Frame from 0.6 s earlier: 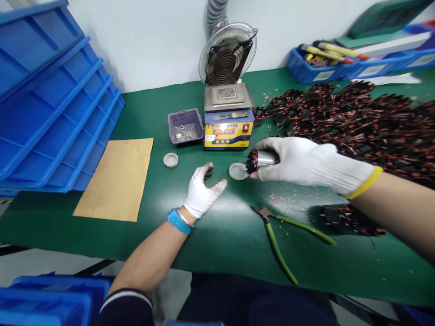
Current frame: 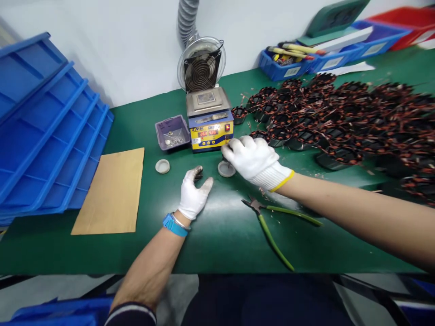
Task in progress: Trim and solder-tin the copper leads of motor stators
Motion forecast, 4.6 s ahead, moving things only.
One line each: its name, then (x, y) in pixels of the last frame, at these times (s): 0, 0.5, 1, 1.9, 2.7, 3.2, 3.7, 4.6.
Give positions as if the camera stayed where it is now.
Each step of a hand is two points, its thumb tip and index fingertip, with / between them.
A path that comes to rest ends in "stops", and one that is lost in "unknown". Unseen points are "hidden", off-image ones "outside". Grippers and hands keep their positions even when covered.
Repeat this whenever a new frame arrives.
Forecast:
copper-wound motor stator: (229, 150) (239, 119) (233, 142) (242, 143) (202, 72) (207, 66) (209, 68) (211, 71)
right hand: (230, 151)/(224, 151) (232, 133)/(238, 108) (232, 143)/(231, 141) (238, 157)/(241, 135) (197, 84)/(201, 70) (198, 68)/(219, 67) unknown

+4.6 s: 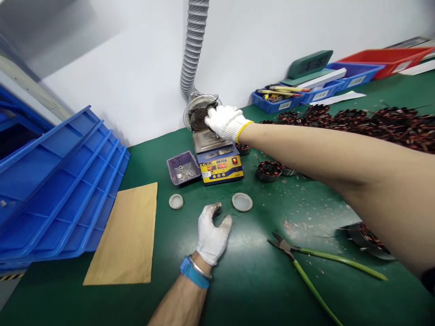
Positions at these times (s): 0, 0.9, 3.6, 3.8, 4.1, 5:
copper-wound motor stator: (370, 240) (370, 240) (370, 240) (370, 240) (370, 240) (351, 276)
left hand: (228, 217)/(221, 206) (224, 211)/(217, 204) (389, 304)/(319, 251) (310, 246)/(271, 223) (280, 248)/(255, 228) (321, 287)/(321, 280)

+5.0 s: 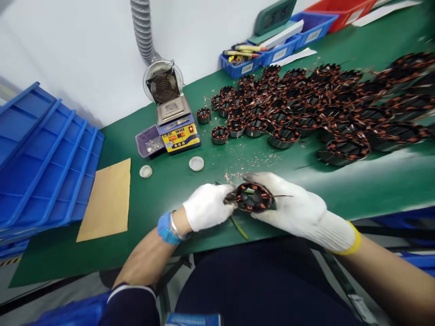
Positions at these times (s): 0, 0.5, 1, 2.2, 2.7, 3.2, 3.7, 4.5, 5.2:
copper-wound motor stator: (254, 197) (249, 194) (242, 189) (207, 149) (199, 145) (166, 89) (173, 82) (185, 110) (231, 184)
left hand: (232, 206)/(235, 203) (229, 190)/(217, 202) (228, 199)/(222, 190) (188, 172)/(181, 165) (188, 172)/(182, 165) (190, 173)/(184, 165) (190, 172)/(185, 165) (186, 170)/(182, 164) (244, 187)/(226, 180)
right hand: (246, 203)/(238, 178) (243, 200)/(236, 173) (234, 197)/(228, 172) (205, 154)/(200, 146) (194, 145)/(196, 148) (161, 89)/(169, 93) (166, 90)/(179, 84) (177, 130)/(187, 117) (235, 201)/(228, 186)

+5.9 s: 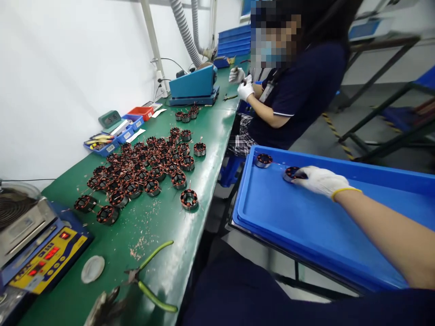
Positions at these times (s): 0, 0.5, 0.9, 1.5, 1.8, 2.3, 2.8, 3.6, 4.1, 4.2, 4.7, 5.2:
flat metal solder scraper: hidden hidden hidden (64, 231) (50, 193) (37, 196) (49, 197) (48, 206) (45, 204) (44, 204) (49, 201) (39, 211)

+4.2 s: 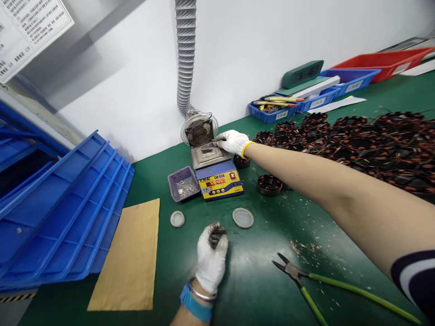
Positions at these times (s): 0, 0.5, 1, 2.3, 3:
flat metal solder scraper: (210, 144) (214, 143) (209, 147) (213, 148) (215, 153)
right hand: (211, 145)/(214, 142) (217, 143)/(214, 141) (209, 148)/(211, 144) (213, 152)/(219, 154) (213, 158)/(211, 160)

